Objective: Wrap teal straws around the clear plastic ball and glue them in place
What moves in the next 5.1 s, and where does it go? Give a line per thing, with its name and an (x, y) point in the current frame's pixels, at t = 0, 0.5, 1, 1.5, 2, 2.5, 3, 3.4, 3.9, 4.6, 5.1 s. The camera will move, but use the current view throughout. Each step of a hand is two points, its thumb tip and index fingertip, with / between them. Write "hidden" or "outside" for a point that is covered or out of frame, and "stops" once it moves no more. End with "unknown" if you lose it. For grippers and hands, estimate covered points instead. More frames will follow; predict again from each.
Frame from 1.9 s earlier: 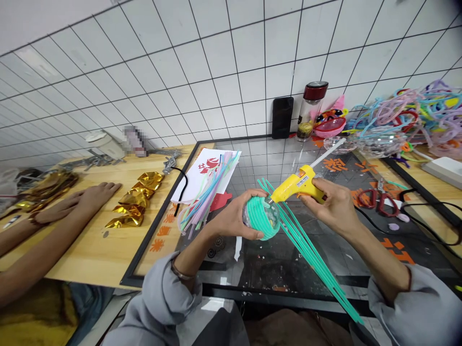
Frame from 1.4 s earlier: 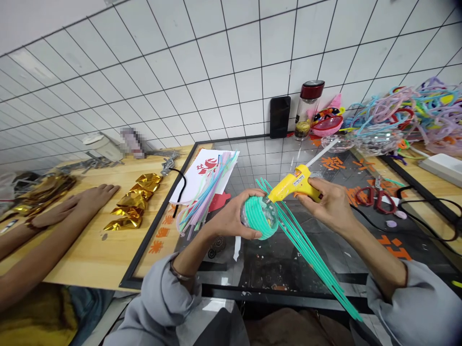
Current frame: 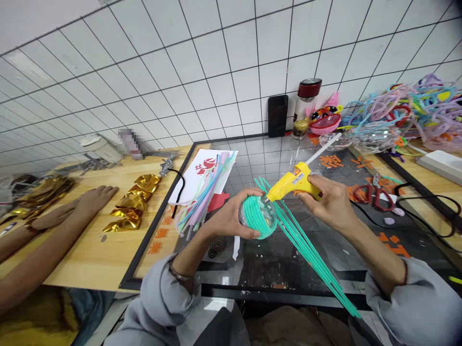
yellow hot glue gun: (293, 182) (293, 182) (293, 181) (293, 182) (311, 172) (313, 175) stops
right hand: (296, 191)/(308, 196) (296, 191)/(309, 196) (298, 190)/(310, 196) (295, 190)/(311, 198) (307, 180)/(319, 185) (312, 181)/(321, 182) (288, 189)/(282, 177) (271, 205)/(262, 209) (272, 206)/(269, 207) (272, 210)/(265, 211) (271, 213)/(264, 213)

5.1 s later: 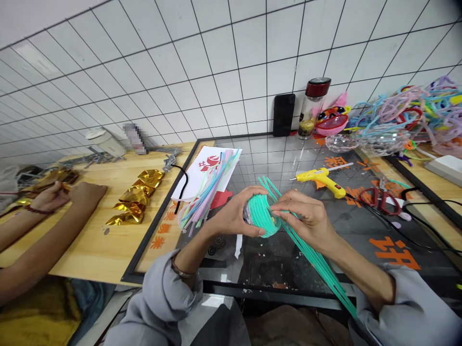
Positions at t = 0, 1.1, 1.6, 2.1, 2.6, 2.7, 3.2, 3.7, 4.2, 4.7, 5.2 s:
left hand: (265, 236)/(268, 197) (266, 236)/(269, 198) (266, 234)/(269, 199) (265, 234)/(269, 203) (270, 247)/(271, 203) (271, 246)/(271, 203) (270, 241)/(271, 203) (272, 246)/(273, 204) (271, 239)/(273, 205) stops

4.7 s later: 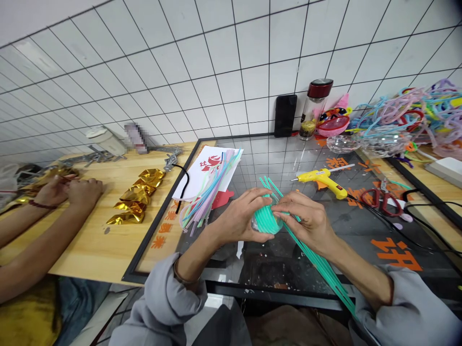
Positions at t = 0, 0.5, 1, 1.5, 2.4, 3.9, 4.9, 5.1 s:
right hand: (277, 213)/(270, 213) (277, 214)/(270, 214) (276, 215)/(270, 214) (274, 216)/(271, 215) (274, 217)/(270, 214) (273, 230)/(271, 213) (284, 217)/(271, 214) (274, 221)/(272, 213)

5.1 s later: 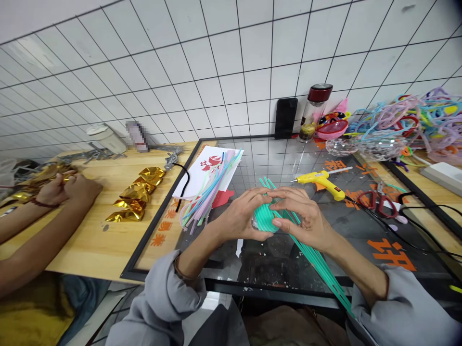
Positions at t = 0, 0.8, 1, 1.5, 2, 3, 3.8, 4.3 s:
left hand: (271, 234)/(277, 203) (273, 243)/(276, 203) (272, 243)/(276, 202) (271, 234)/(275, 203) stops
right hand: (273, 220)/(272, 212) (274, 216)/(271, 212) (274, 216)/(272, 212) (273, 217)/(270, 211) (274, 217)/(270, 211) (273, 217)/(269, 207) (278, 212)/(273, 211) (278, 213)/(271, 213)

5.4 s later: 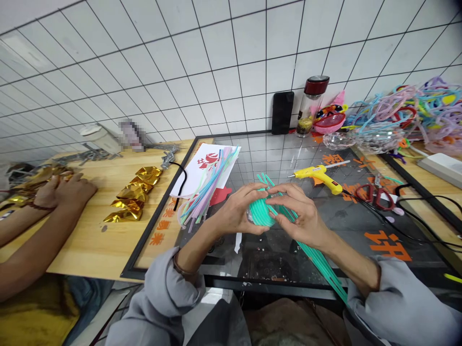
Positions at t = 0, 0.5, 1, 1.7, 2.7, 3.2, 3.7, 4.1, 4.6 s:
clear plastic ball wrapped in teal straws: (261, 212) (260, 208) (255, 200) (257, 201) stops
yellow hot glue gun: (317, 175) (317, 175) (313, 173) (303, 173) (296, 178) (294, 177) (292, 180) stops
left hand: (268, 229)/(272, 197) (266, 227)/(268, 195) (261, 217)/(256, 185) (261, 216)/(256, 185) (261, 220)/(258, 187) stops
right hand: (274, 211)/(266, 206) (277, 203)/(272, 194) (309, 180)/(324, 176) (304, 182)/(313, 181) (297, 186)/(304, 187) (291, 185)/(307, 193) (290, 190)/(300, 193) (289, 190)/(301, 194) (289, 189)/(305, 195)

